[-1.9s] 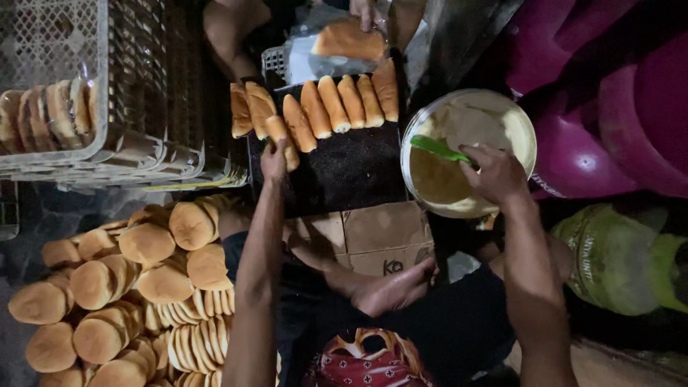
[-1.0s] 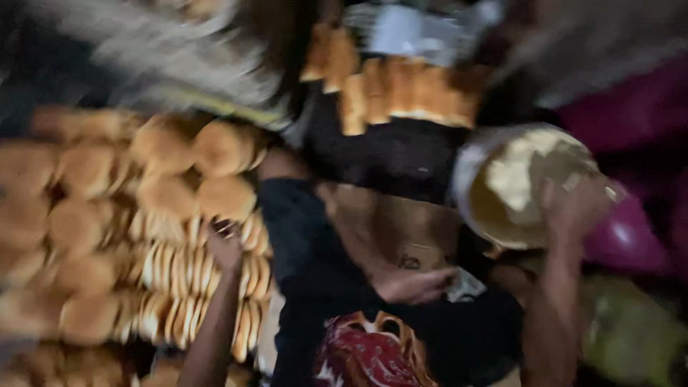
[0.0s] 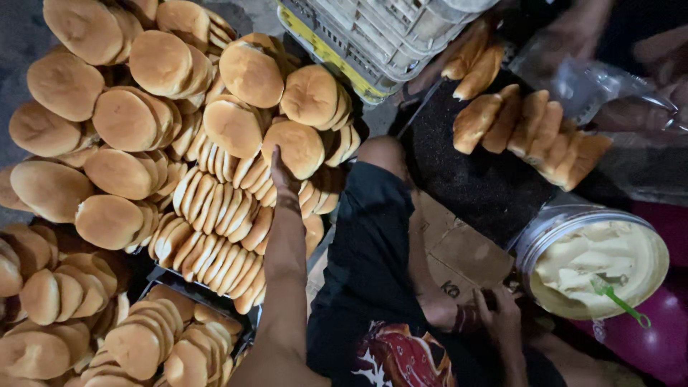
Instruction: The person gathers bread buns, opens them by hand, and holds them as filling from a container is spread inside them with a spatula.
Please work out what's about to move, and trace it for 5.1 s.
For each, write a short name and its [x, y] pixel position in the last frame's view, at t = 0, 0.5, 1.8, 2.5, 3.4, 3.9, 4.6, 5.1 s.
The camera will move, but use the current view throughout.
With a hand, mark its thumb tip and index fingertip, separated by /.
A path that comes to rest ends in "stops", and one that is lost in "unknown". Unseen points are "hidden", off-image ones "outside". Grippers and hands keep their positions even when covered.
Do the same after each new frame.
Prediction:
stack of flat buns: [294, 148] [302, 144] [242, 134] [249, 119] [307, 223] [451, 230] [440, 238] [445, 235]
left hand: [276, 145]/[287, 137] [286, 139]/[296, 131] [228, 135]/[236, 124] [226, 124]/[238, 110] [288, 208]/[299, 190] [441, 234]/[427, 196] [333, 133]/[318, 130] [302, 107]/[311, 106]
right hand: [477, 292]/[486, 290] [458, 267]/[466, 265] [488, 291]/[495, 287] [493, 289]/[501, 288] [419, 242]/[433, 198] [478, 230]/[473, 209] [466, 239]/[477, 214] [477, 241]/[483, 215]

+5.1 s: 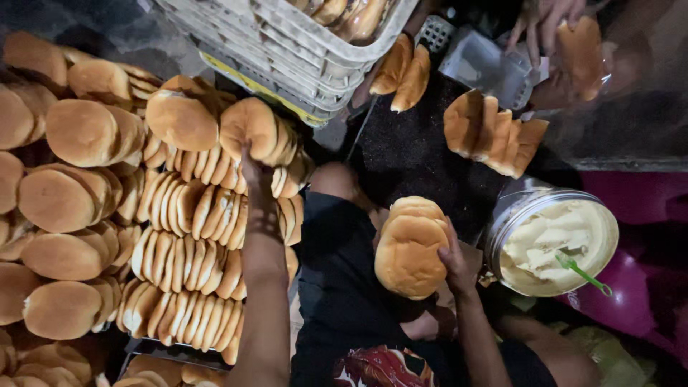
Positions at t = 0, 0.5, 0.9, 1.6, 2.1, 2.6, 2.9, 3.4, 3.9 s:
stack of flat buns: [412, 249] [407, 273] stops
stack of flat buns: [255, 131] [291, 243] [391, 277] [387, 214] [451, 313] [468, 286] [483, 320] [455, 282] [469, 280]
left hand: [244, 142]/[254, 138] [270, 233]/[285, 214] [354, 275]/[371, 256] [364, 230]/[363, 191] [420, 303]/[430, 265] [439, 290]/[437, 247] [471, 333]/[465, 271] [289, 205]/[264, 190] [189, 123]/[205, 118]
right hand: [443, 250]/[445, 220] [379, 318]/[408, 259] [424, 330]/[445, 312] [445, 297]/[458, 282] [482, 321]/[479, 295] [529, 336]/[545, 319] [487, 333]/[489, 306] [452, 287]/[458, 274] [479, 296]/[495, 275]

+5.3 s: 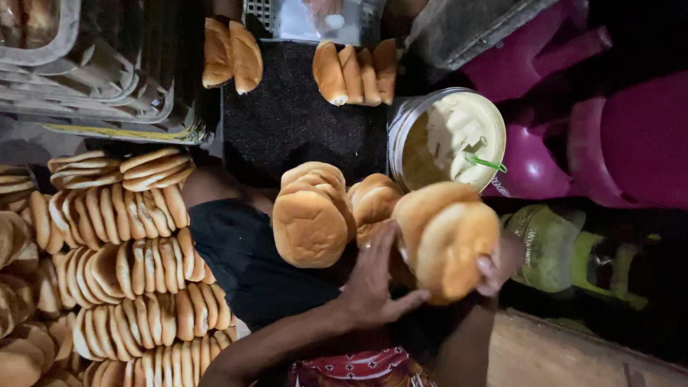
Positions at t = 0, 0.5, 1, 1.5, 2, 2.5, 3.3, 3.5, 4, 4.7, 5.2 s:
stack of flat buns: [446, 241] [384, 244] [408, 234] [357, 244] stops
small stack of flat buns: [156, 169] [156, 169] [171, 167] [163, 190] [330, 251] [404, 231] [436, 230] [433, 234] [427, 231] [422, 226] [405, 235]
small stack of flat buns: [85, 170] [85, 170] [85, 170] [85, 170] [85, 170] [85, 170] [97, 186] [116, 203] [152, 244] [139, 217] [148, 234]
flat round bun: hidden hidden hidden [145, 167] [145, 167] [145, 167] [145, 167] [145, 167] [145, 167] [148, 208] [149, 227]
left hand: [423, 298]/[394, 226] [206, 238]/[192, 228] [162, 155]/[173, 169] [167, 191]/[168, 190] [308, 297]/[309, 232] [177, 202]/[174, 198] [109, 159]/[105, 182] [145, 214]/[135, 219] [183, 191]/[150, 195] [137, 210]/[129, 226] [142, 232]/[137, 239]
right hand: [454, 254]/[459, 220] [395, 241]/[416, 204] [427, 227]/[448, 196] [430, 240]/[472, 193] [376, 293]/[400, 219] [427, 246]/[432, 221] [452, 230]/[457, 210] [452, 232]/[457, 212] [441, 230]/[445, 209] [436, 225]/[439, 203] [432, 235]/[433, 209]

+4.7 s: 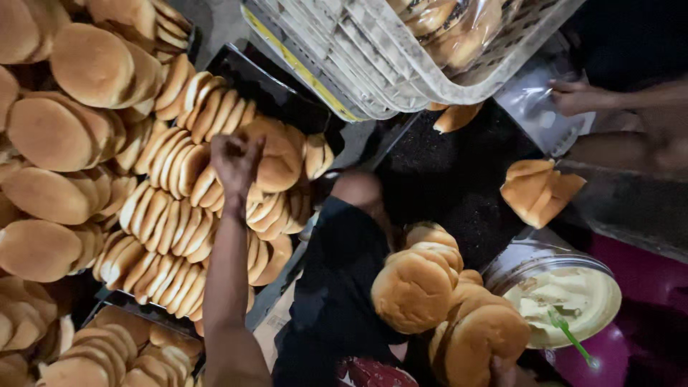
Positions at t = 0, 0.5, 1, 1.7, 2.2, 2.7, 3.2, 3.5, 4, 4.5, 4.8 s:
green plastic spatula: [571, 336] [571, 336] [571, 336] [571, 336] [571, 336] [540, 341] [512, 286] [498, 267] [507, 294] [521, 299] [540, 302]
small stack of flat buns: [484, 340] [469, 339] [471, 351] outside [452, 384] outside stops
small stack of flat buns: [269, 157] [253, 170] [381, 290] [438, 374] [446, 354] [449, 383] stops
flat round bun: [273, 151] [252, 161] [350, 280] [410, 362] [425, 349] [439, 354] [483, 292] [479, 286] [468, 283] [477, 257] [465, 195]
left hand: [257, 140]/[239, 148] [240, 158]/[225, 157] [335, 268]/[336, 219] [392, 326]/[399, 292] [364, 375]/[419, 306] [370, 367]/[427, 301] [459, 256]/[454, 232] [469, 229]/[466, 247] [460, 220]/[463, 244] [459, 228]/[456, 224] [437, 168]/[438, 160]
right hand: [482, 340]/[491, 320] [475, 346]/[485, 322] [461, 345]/[476, 319] [418, 345]/[448, 312] [409, 355]/[440, 315] [509, 320]/[532, 322] [490, 287]/[488, 279] [471, 257]/[475, 251] [484, 288]/[486, 277] [492, 291]/[500, 275] [514, 302]/[524, 289]

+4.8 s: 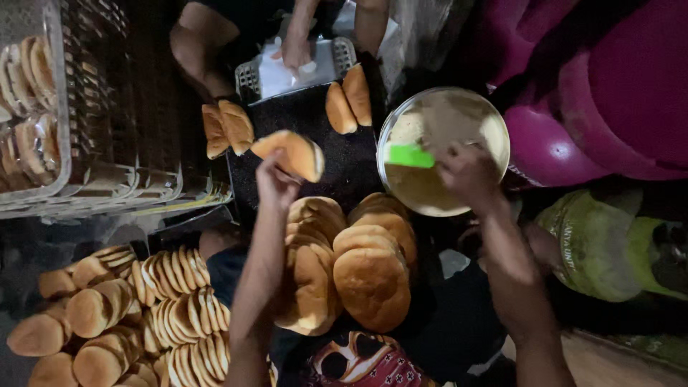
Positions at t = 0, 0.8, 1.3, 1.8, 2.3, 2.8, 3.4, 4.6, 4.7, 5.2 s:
green plastic spatula: [411, 157] [471, 137] [475, 134] [429, 157] [360, 200] [352, 206] [437, 130] [462, 129] [462, 135] [356, 189]
flat round bun: [290, 155] [307, 113] [341, 114] [341, 114] [341, 114] [341, 114] hidden hidden hidden hidden
split bread bun: hidden [287, 307] [309, 289] [289, 215] [314, 210] [291, 183] [293, 157] [333, 113] stops
split bread bun: hidden hidden hidden [306, 304] [306, 304] [306, 304] [306, 304] [317, 280] [308, 261] [330, 213]
left hand: [282, 153]/[286, 145] [317, 142]/[304, 129] [329, 321]/[342, 266] [277, 179]/[287, 176] [310, 171]/[325, 186] [302, 175]/[303, 167] [312, 151]/[302, 147] [329, 303]/[328, 250] [317, 271]/[310, 238] [304, 172]/[340, 183]
right hand: [438, 165]/[427, 150] [470, 151]/[475, 139] [461, 164]/[470, 159] [435, 169]/[432, 164] [377, 202]/[366, 187] [387, 199]/[374, 186] [453, 156]/[454, 138] [455, 141]/[450, 146] [456, 140]/[451, 148] [377, 197]/[374, 185]

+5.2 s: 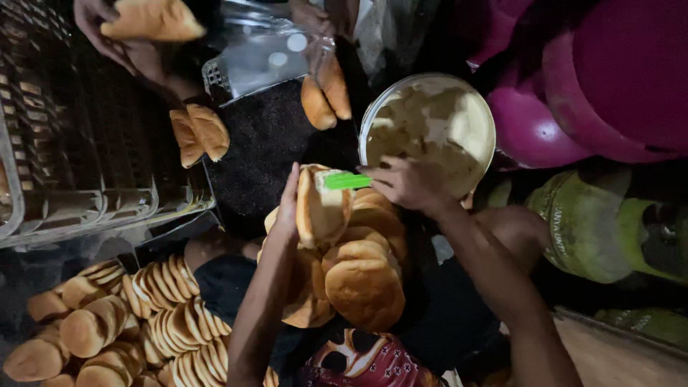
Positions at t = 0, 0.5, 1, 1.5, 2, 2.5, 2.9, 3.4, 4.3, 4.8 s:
green plastic spatula: [345, 181] [346, 191] [435, 120] [470, 125] [470, 121] [388, 160] [338, 192] [360, 165] [461, 115] [465, 125]
split bread bun: [321, 205] [289, 182] [275, 157] [303, 110] stops
split bread bun: [304, 292] [304, 292] [304, 292] [304, 292] [301, 278] [299, 211] [296, 191] [261, 172] [300, 105] [300, 105]
left hand: [294, 163]/[331, 172] [288, 174]/[300, 165] [295, 148]/[287, 140] [310, 148]/[297, 128] [323, 302]/[326, 249] [292, 181]/[312, 186] [289, 162]/[308, 169] [274, 165]/[280, 156] [305, 161]/[296, 146] [329, 292]/[309, 250]
right hand: [370, 186]/[366, 174] [378, 185]/[367, 172] [457, 140]/[454, 122] [483, 145]/[489, 138] [467, 130]/[470, 128] [409, 171]/[407, 164] [368, 190]/[355, 176] [395, 170]/[385, 157] [469, 137]/[476, 127] [465, 139]/[476, 131]

